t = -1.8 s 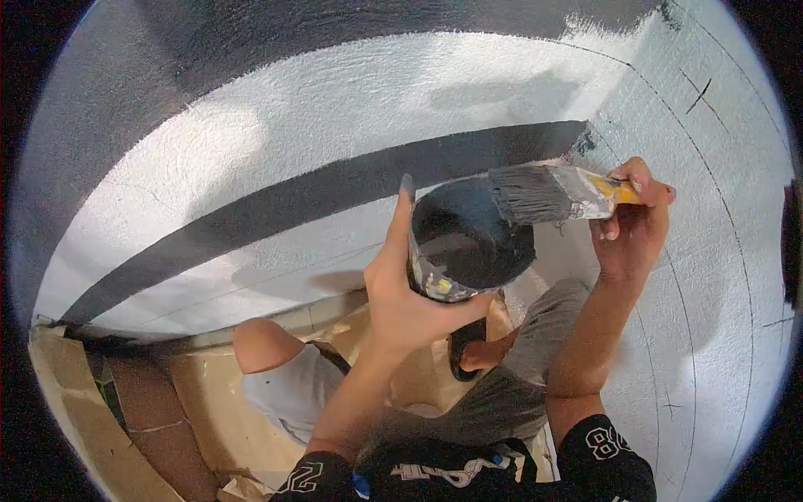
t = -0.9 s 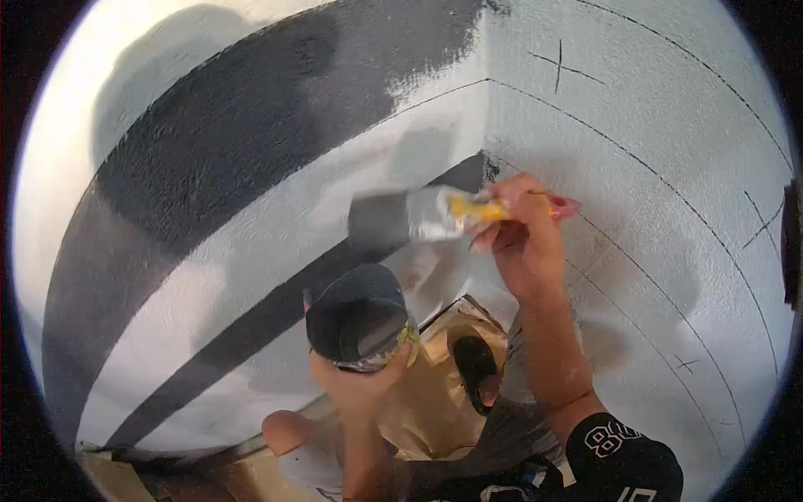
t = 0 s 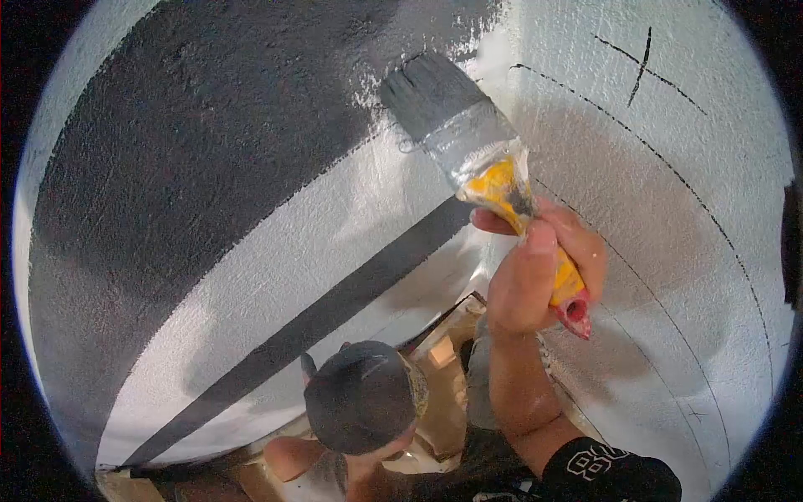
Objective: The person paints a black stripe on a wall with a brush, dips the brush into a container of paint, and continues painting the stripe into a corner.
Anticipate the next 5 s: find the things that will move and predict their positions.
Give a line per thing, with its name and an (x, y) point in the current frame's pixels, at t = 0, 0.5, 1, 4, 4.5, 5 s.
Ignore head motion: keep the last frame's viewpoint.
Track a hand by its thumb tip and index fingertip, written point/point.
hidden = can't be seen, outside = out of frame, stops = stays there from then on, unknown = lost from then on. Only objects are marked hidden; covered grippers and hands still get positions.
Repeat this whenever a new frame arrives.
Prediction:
yellow-handled paintbrush: (492, 184) (533, 149) (560, 147) (495, 187) (560, 147) (517, 170)
round paint container: (363, 397) (363, 404) (362, 401) hidden (346, 409) hidden
left hand: (415, 423)/(359, 372) (414, 423)/(366, 379) (387, 421)/(354, 371) unknown
right hand: (533, 232)/(542, 209) (568, 188)/(574, 174) (581, 184)/(587, 169) (538, 227)/(545, 202) (582, 185)/(589, 171) (546, 219)/(558, 198)

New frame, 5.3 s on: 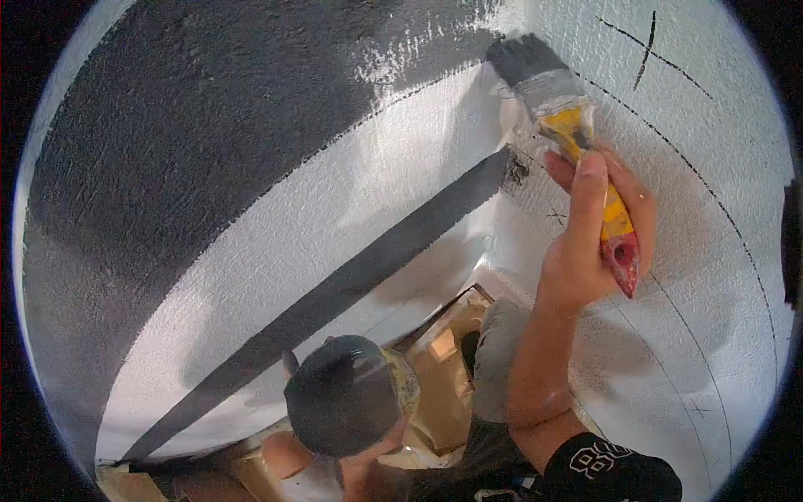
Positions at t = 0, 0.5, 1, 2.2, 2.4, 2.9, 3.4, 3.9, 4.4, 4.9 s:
yellow-handled paintbrush: (566, 128) (526, 145) (489, 152) (579, 145) (553, 267) (397, 430) (400, 430) (434, 411) (380, 411) (455, 376)
round paint container: hidden hidden hidden (338, 399) (347, 387) (373, 401) (381, 404) (374, 404) (377, 401) (366, 392)
right hand: (593, 166)/(596, 156) (568, 194)/(579, 178) (541, 192)/(549, 174) (633, 195)/(630, 176) (657, 285)/(635, 253) (402, 437)/(411, 427) (404, 441)/(413, 429) (478, 405)/(477, 397) (404, 410)/(417, 395) (508, 377)/(500, 360)

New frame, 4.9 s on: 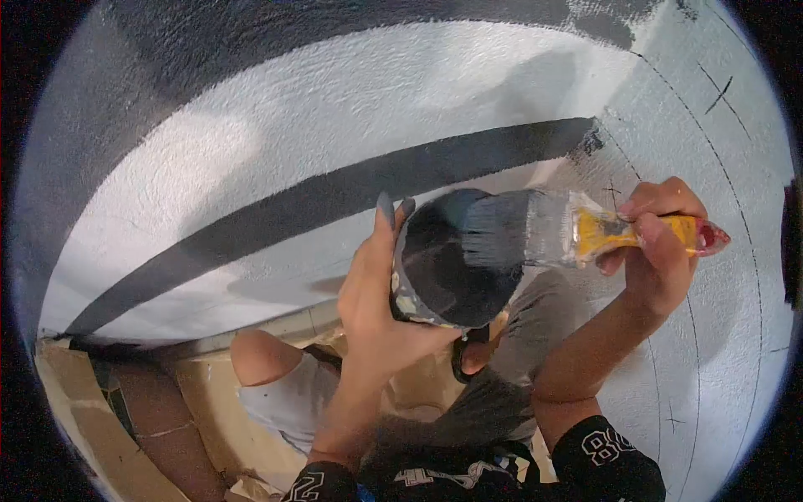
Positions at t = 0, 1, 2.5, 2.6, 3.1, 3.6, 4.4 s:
yellow-handled paintbrush: (592, 232) (587, 256) (650, 109) (664, 117) (655, 115) (607, 99) (645, 106)
round paint container: (457, 259) (438, 261) (421, 249) (422, 248) (421, 247) (408, 247) (405, 245)
left hand: (475, 305)/(382, 203) (449, 286)/(364, 204) (454, 293)/(372, 223) (459, 290)/(376, 218) (460, 289)/(376, 215) (450, 291)/(365, 221) (447, 287)/(357, 217)
right hand: (647, 227)/(638, 216) (636, 244)/(632, 234) (667, 144)/(668, 134) (679, 152)/(681, 144) (673, 148)/(673, 144) (614, 154)/(630, 135) (645, 140)/(651, 130)

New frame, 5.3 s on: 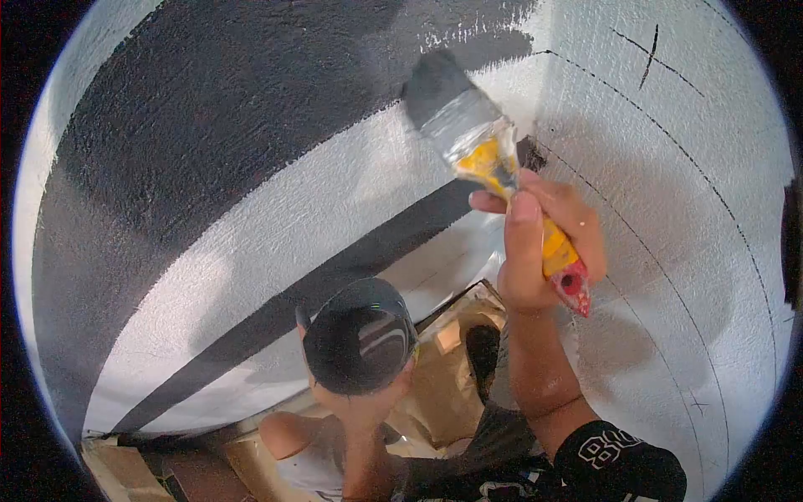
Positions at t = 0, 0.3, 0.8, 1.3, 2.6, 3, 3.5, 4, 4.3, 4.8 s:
yellow-handled paintbrush: (487, 163) (558, 134) (485, 168) (529, 138) (546, 130) (571, 120) (594, 115) (556, 118) (571, 107) (563, 85)
round paint container: (359, 336) (357, 337) (358, 336) (353, 338) hidden (353, 341) (350, 341) (345, 343) (344, 342) (337, 349)
right hand: (523, 202)/(535, 185) (586, 171)/(592, 156) (524, 204)/(530, 185) (562, 179)/(569, 164) (577, 165)/(580, 151) (598, 151)/(602, 141) (611, 146)/(614, 137) (567, 149)/(583, 135) (570, 141)/(588, 128) (560, 121)/(578, 97)

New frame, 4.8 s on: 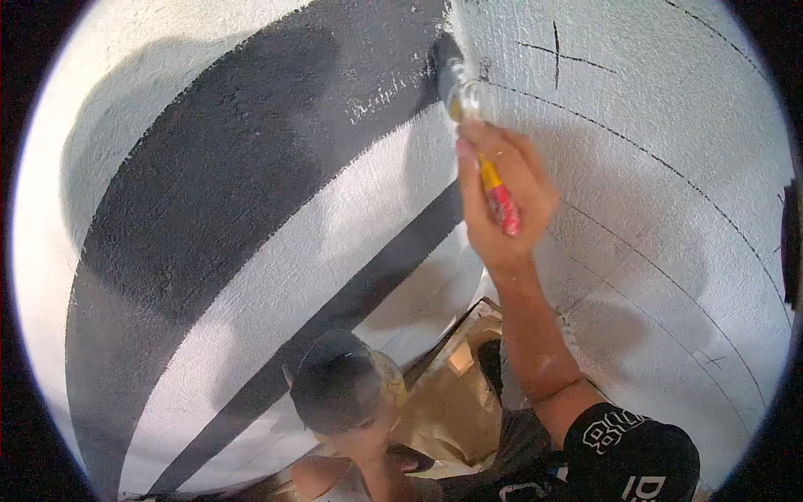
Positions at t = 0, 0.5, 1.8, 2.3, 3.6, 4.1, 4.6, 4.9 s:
yellow-handled paintbrush: (469, 118) (457, 122) (459, 135) (346, 217) (459, 142) (407, 181) (513, 54) (471, 59)
round paint container: (345, 383) (341, 388) (335, 395) (326, 399) (325, 403) (328, 401) (337, 395) (351, 386)
left hand: (382, 396)/(313, 389) (380, 400)/(309, 391) (372, 409)/(308, 401) (368, 413)/(300, 405) (371, 418)/(299, 405) (373, 416)/(298, 406) (385, 414)/(299, 397) (397, 405)/(319, 375)
right hand: (476, 149)/(482, 125) (473, 155)/(477, 134) (479, 161)/(480, 148) (400, 236)/(402, 214) (459, 191)/(466, 170) (437, 232)/(443, 203) (530, 89)/(533, 70) (495, 88)/(491, 71)

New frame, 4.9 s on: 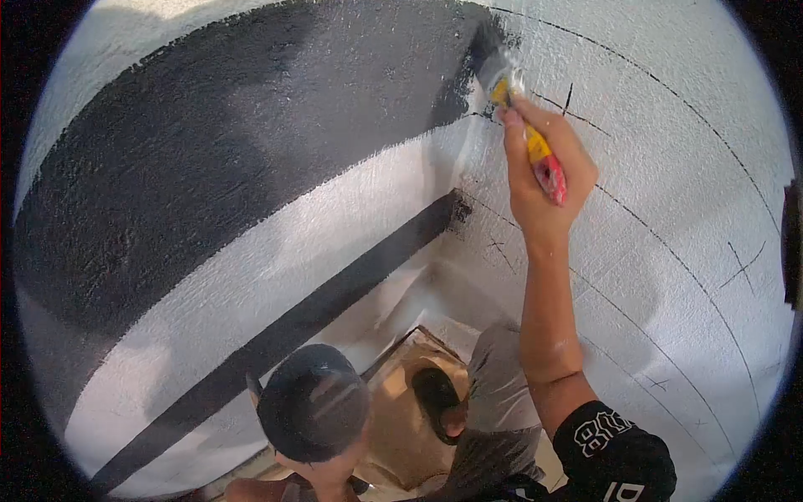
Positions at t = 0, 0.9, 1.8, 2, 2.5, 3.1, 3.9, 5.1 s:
yellow-handled paintbrush: (506, 98) (498, 105) (522, 118) (524, 114) (507, 142) (547, 131) (497, 129) (549, 126)
round paint container: (314, 403) (315, 412) (306, 423) (309, 421) (318, 417) (313, 419) (303, 426) hidden
left hand: (364, 424)/(277, 389) (365, 435)/(270, 401) (358, 444)/(281, 402) (366, 440)/(285, 402) (375, 434)/(299, 405) (374, 437)/(304, 407) (368, 448)/(306, 419) unknown
right hand: (517, 128)/(522, 113) (514, 134)/(516, 122) (545, 129)/(544, 120) (539, 134)/(542, 122) (514, 166)/(514, 154) (569, 155)/(568, 142) (517, 139)/(521, 131) (580, 150)/(586, 136)

